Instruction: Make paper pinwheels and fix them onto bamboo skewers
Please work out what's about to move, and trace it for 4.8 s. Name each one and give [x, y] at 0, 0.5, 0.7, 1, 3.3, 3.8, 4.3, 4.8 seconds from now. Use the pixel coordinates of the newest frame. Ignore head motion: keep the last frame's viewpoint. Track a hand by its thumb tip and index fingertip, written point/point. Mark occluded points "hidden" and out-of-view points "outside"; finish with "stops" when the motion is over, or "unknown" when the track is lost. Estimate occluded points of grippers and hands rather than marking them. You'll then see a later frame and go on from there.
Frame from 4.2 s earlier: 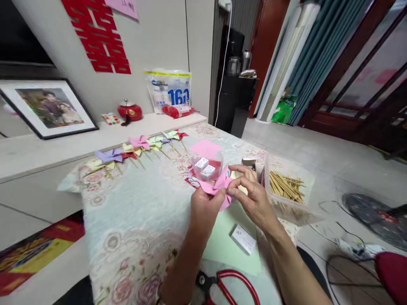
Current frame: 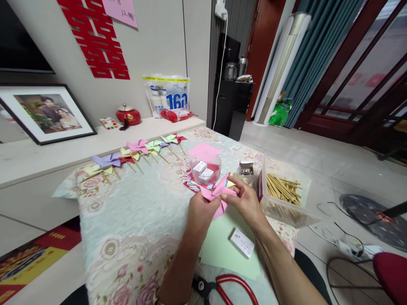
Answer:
pink paper pinwheel: [218, 195] [218, 195] [217, 195] [216, 196] [236, 184] [227, 201] [216, 230] [218, 234]
bamboo skewer: hidden hidden hidden hidden [231, 195] [203, 233] [205, 211] [204, 223]
left hand: [223, 196]/[221, 191] [226, 197]/[226, 189] [224, 195]/[224, 189] [224, 198]/[223, 193] [248, 172]/[245, 165] [205, 202]/[203, 194] [208, 209]/[208, 199] [209, 208]/[211, 202]
right hand: [221, 195]/[225, 175] [221, 194]/[220, 177] [221, 195]/[219, 183] [221, 196]/[224, 198] [233, 188]/[233, 194] [228, 200]/[227, 199] [223, 216]/[217, 225] [228, 220]/[220, 230]

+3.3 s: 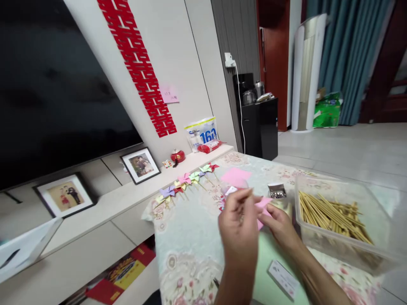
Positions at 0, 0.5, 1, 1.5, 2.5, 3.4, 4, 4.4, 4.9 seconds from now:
pink paper pinwheel: [261, 208] [252, 225] [239, 249] [240, 253] [247, 248] [250, 244] stops
bamboo skewer: [242, 217] [234, 254] [231, 233] [232, 243] [242, 235] [243, 235] [243, 235] [243, 236] hidden
left hand: [254, 198]/[253, 192] [232, 224]/[232, 218] [232, 230]/[235, 222] [233, 229]/[237, 225] [243, 240]/[244, 234] [242, 240]/[245, 235] [242, 239]/[245, 236] [241, 240]/[246, 236] [237, 244]/[245, 238]
right hand: [257, 212]/[261, 218] [252, 224]/[253, 223] [244, 237]/[240, 245] [247, 241]/[241, 249] [251, 236]/[241, 239] [253, 234]/[244, 239] [252, 232]/[244, 237] [253, 232]/[246, 237] [255, 233]/[243, 234]

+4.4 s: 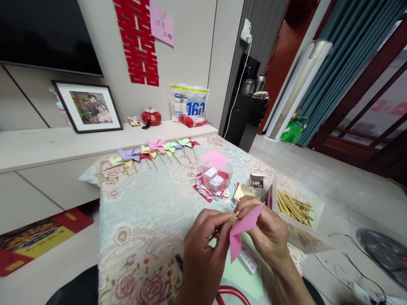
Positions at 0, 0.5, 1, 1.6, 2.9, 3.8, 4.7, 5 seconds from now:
pink paper pinwheel: [242, 228] [244, 229] [245, 228] [231, 219] [218, 214] [217, 215] [218, 214] [208, 208]
bamboo skewer: [233, 219] hidden hidden hidden hidden hidden [214, 238] [209, 240]
left hand: [230, 224]/[237, 220] [226, 228]/[237, 222] [228, 232]/[239, 224] [238, 231]/[236, 225] [224, 215]/[216, 227] [222, 214]/[218, 225] [220, 212]/[222, 214] [216, 209]/[216, 209]
right hand: [242, 216]/[238, 221] [245, 218]/[238, 218] [246, 217]/[242, 221] [235, 216]/[235, 214] [234, 213]/[229, 202] [233, 209]/[226, 200] [224, 222]/[219, 212] [224, 215]/[219, 213]

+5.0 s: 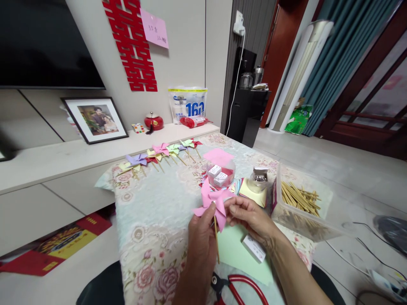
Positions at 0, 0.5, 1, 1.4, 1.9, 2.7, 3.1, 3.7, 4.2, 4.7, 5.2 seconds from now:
pink paper pinwheel: [214, 203] [207, 201] [209, 199] [217, 193] [218, 193] [216, 194] [214, 196] [213, 193] [216, 200] [214, 202] [218, 184]
bamboo skewer: [216, 232] [214, 228] [215, 229] [223, 223] [226, 224] [224, 225] [223, 227] [227, 212] [234, 207] [233, 208] [231, 199]
left hand: [220, 203]/[221, 204] [212, 201]/[213, 205] [215, 201]/[215, 208] [218, 203]/[196, 193] [219, 207]/[215, 203] [218, 207]/[214, 205] [215, 206]/[214, 207] [201, 203]/[196, 192] [214, 210]/[210, 204] [216, 207]/[212, 208] [217, 205]/[213, 199]
right hand: [228, 209]/[224, 207] [211, 242]/[219, 238] [212, 243]/[216, 238] [217, 232]/[222, 231] [221, 234]/[228, 234] [221, 238]/[228, 236] [221, 239]/[226, 236] [231, 222]/[234, 228] [239, 210]/[237, 216] [238, 210]/[240, 221] [234, 205]/[235, 213]

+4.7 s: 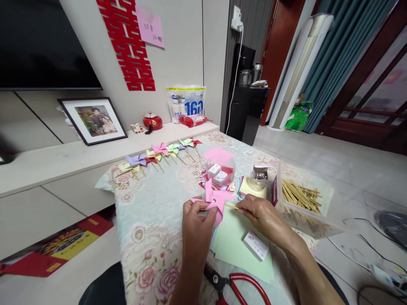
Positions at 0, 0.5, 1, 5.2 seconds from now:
pink paper pinwheel: [214, 201] [218, 183] [205, 189] [138, 156]
bamboo skewer: [233, 207] [231, 198] [221, 207] [146, 168]
left hand: [216, 206]/[212, 207] [217, 205]/[212, 198] [224, 204]/[227, 209] unknown
right hand: [238, 209]/[240, 219] [234, 204]/[236, 211] [224, 213]/[226, 220] [81, 196]/[80, 196]

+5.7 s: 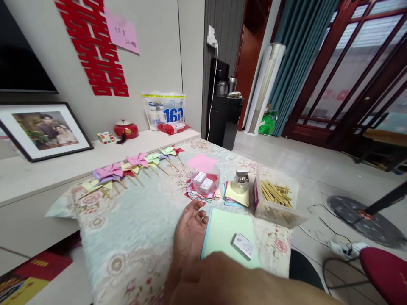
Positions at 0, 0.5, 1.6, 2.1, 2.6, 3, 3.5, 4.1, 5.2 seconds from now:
left hand: [196, 205]/[195, 200] [212, 209]/[210, 206] [222, 199]/[229, 195] [224, 199]/[232, 197] [233, 203]/[243, 206] [231, 205]/[244, 203] [229, 204]/[243, 202] [232, 202]/[241, 198] [222, 193]/[228, 190]

